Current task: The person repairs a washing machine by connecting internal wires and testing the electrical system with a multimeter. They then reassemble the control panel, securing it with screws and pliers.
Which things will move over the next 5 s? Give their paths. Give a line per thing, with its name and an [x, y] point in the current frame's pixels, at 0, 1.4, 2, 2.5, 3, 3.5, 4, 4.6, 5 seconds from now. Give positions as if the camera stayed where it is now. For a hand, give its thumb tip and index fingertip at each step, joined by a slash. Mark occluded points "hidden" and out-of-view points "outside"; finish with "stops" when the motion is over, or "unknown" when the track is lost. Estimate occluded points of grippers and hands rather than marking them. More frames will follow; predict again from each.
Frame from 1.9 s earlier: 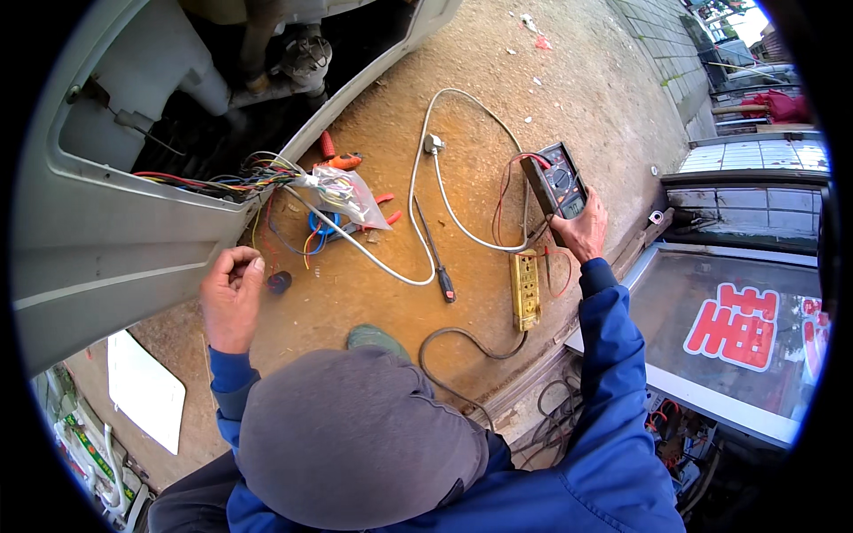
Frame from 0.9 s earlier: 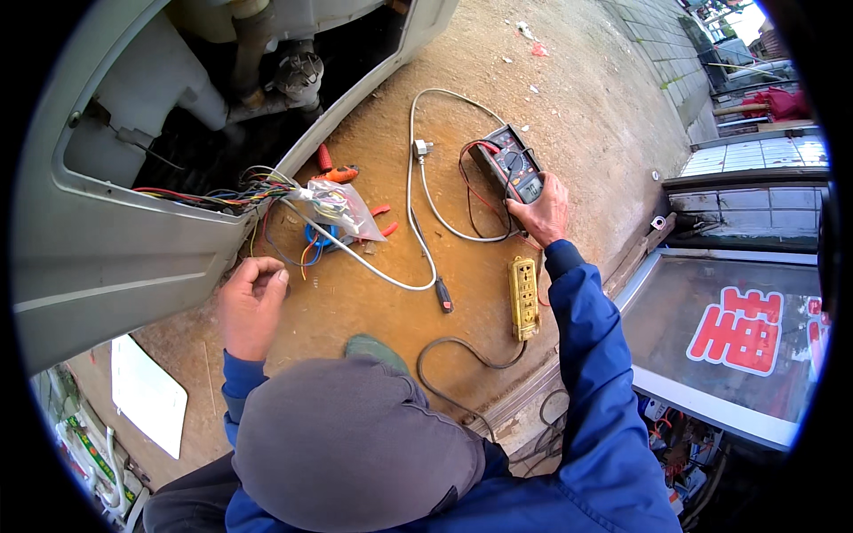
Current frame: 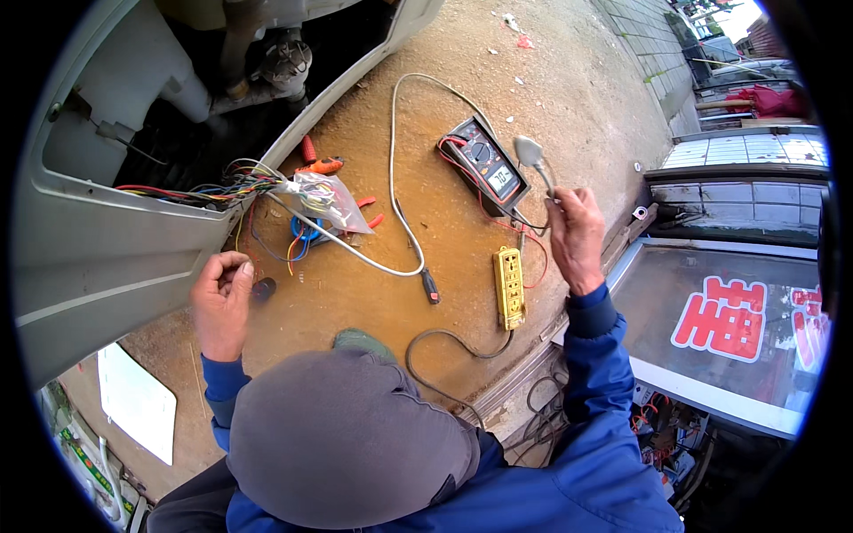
white power cord with plug: [529, 152] [498, 312] [484, 303] [483, 308] [482, 310] [543, 316] [523, 317] [525, 308] [522, 307]
left hand: [248, 266]/[246, 261] [252, 254]/[249, 249] [252, 256]/[249, 249] [252, 256]/[250, 251] [251, 254]/[250, 249] [247, 255]/[246, 248] [250, 254]/[247, 247] [256, 252]/[254, 248] [268, 258]/[266, 253]
right hand: [549, 204]/[549, 195] [523, 318]/[533, 310] [511, 295]/[518, 295] [531, 268]/[532, 267] [481, 322]/[489, 303] [536, 321]/[544, 313] [519, 318]/[523, 315] [522, 310]/[528, 310] [519, 305]/[528, 310]

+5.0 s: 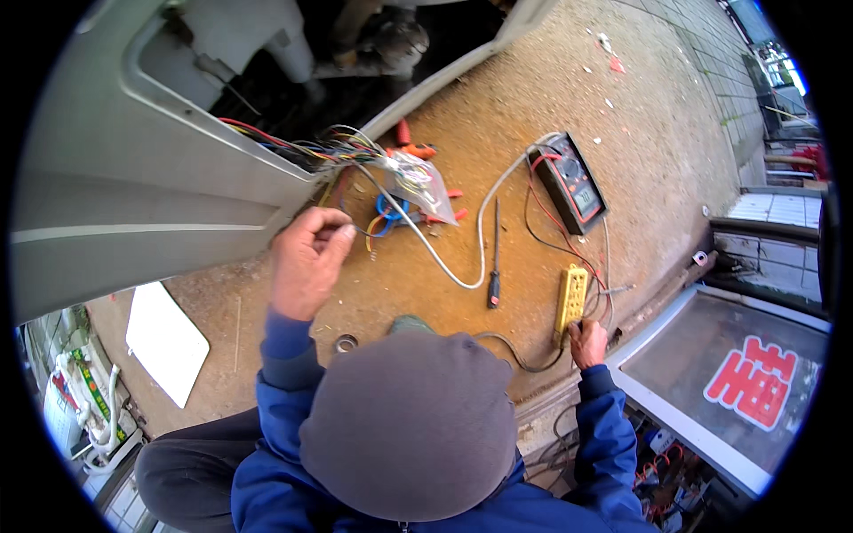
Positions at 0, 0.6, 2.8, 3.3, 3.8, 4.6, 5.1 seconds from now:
left hand: [348, 229]/[346, 225] [245, 319]/[255, 289] unknown

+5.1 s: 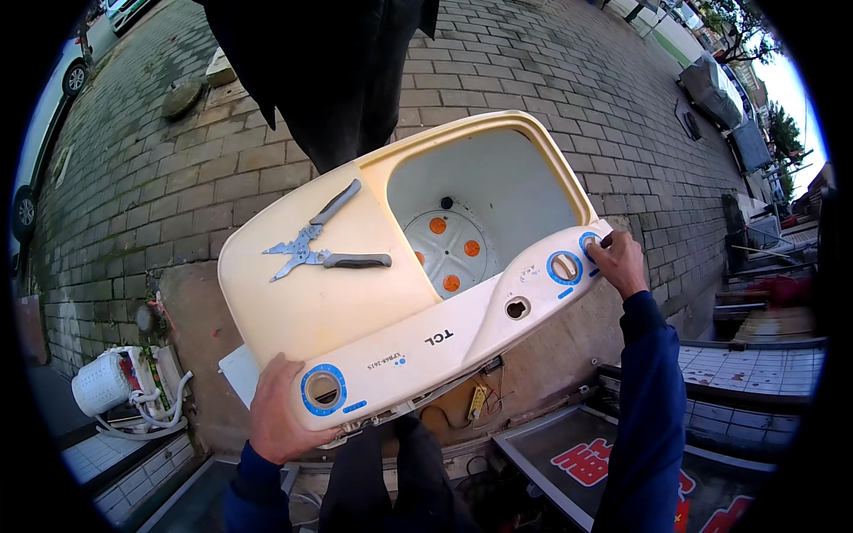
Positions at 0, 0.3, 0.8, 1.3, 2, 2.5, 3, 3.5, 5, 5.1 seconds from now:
right hand: [593, 246]/[606, 250] [595, 250]/[607, 251] [595, 250]/[606, 252] [595, 250]/[606, 254] [595, 252]/[606, 255] [599, 249]/[599, 237] [532, 407]/[534, 402] [466, 448]/[468, 445] [469, 411]/[474, 408] [472, 413]/[477, 410]

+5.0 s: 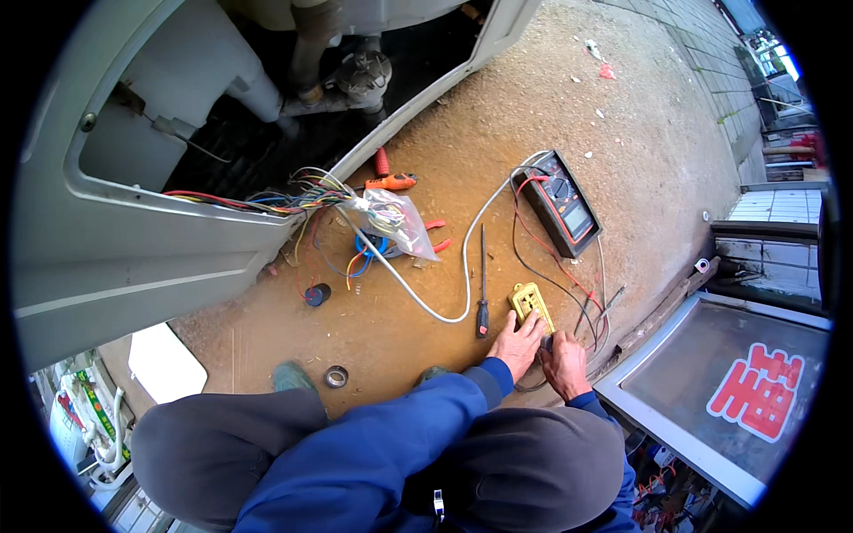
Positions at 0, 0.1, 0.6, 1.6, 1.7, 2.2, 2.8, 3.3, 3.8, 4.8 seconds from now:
white power cord with plug: [548, 342] [561, 348] [564, 316] [564, 316] [564, 316] [564, 316] [564, 316] [564, 316] [564, 316] hidden
yellow power strip: [532, 310] [531, 318] [531, 321] [545, 334] stops
right hand: [548, 353]/[557, 344] [558, 358]/[569, 348] [505, 513]/[507, 466] outside outside unknown

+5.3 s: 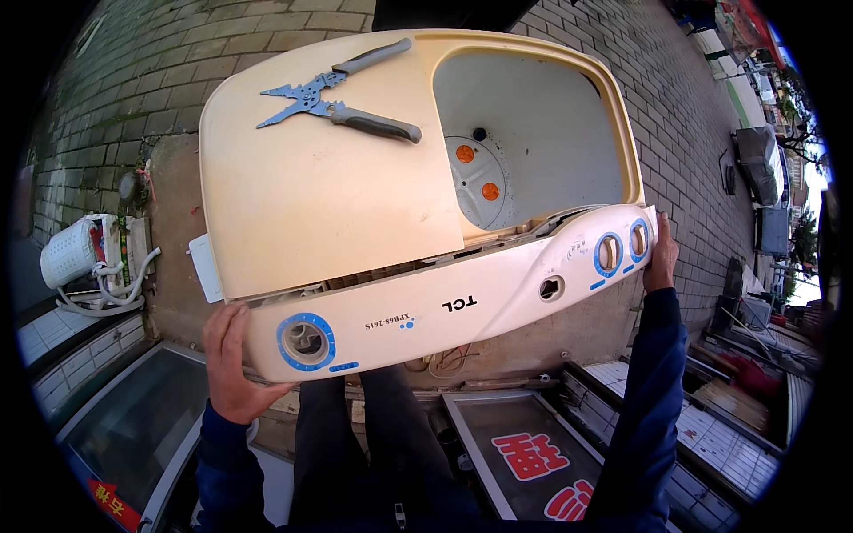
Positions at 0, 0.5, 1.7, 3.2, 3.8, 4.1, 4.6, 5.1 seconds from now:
cream washing machine control panel: [464, 304] [461, 317] [533, 294] [459, 349] [440, 338] [439, 333] [450, 322] [455, 333]
left hand: [289, 375]/[244, 310] [278, 369]/[239, 308] [313, 368]/[246, 320] [289, 381]/[220, 337] [283, 382]/[216, 330] [279, 385]/[221, 322] [297, 383]/[220, 326] [309, 387]/[220, 334]
right hand: [664, 214]/[646, 226] [663, 217]/[649, 229] [671, 214]/[657, 217] [658, 224]/[644, 228] [650, 224]/[639, 224] [655, 229]/[656, 223] [538, 330]/[534, 232] [545, 325]/[525, 239]

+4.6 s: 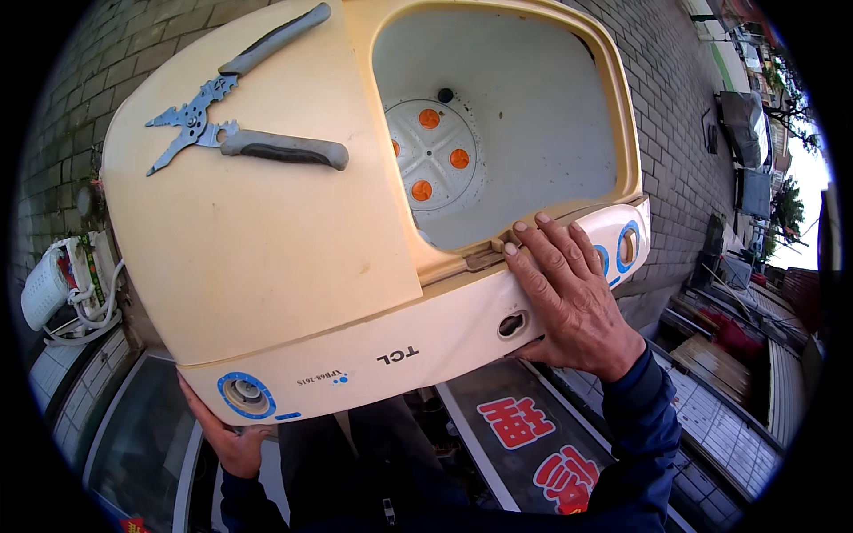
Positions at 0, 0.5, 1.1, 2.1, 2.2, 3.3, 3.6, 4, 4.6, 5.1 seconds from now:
cream washing machine control panel: [413, 349] [417, 354] [417, 352] [393, 318] [394, 317] [353, 271] [393, 292] [406, 297] [406, 307] [411, 314]
left hand: [266, 417]/[182, 370] [278, 422]/[183, 378] [273, 421]/[178, 374] [273, 372]/[246, 330] [273, 374]/[249, 332] [285, 368]/[275, 339] [336, 353]/[383, 326] [354, 353]/[384, 312] [367, 359]/[375, 311] [373, 359]/[385, 311]
right hand: [513, 354]/[510, 250] [522, 350]/[498, 261] [486, 375]/[557, 263] [480, 293]/[527, 236] [480, 294]/[524, 241] [418, 345]/[421, 332] [407, 326]/[408, 324] [483, 366]/[562, 328] [656, 335]/[781, 162] [459, 178]/[496, 77]

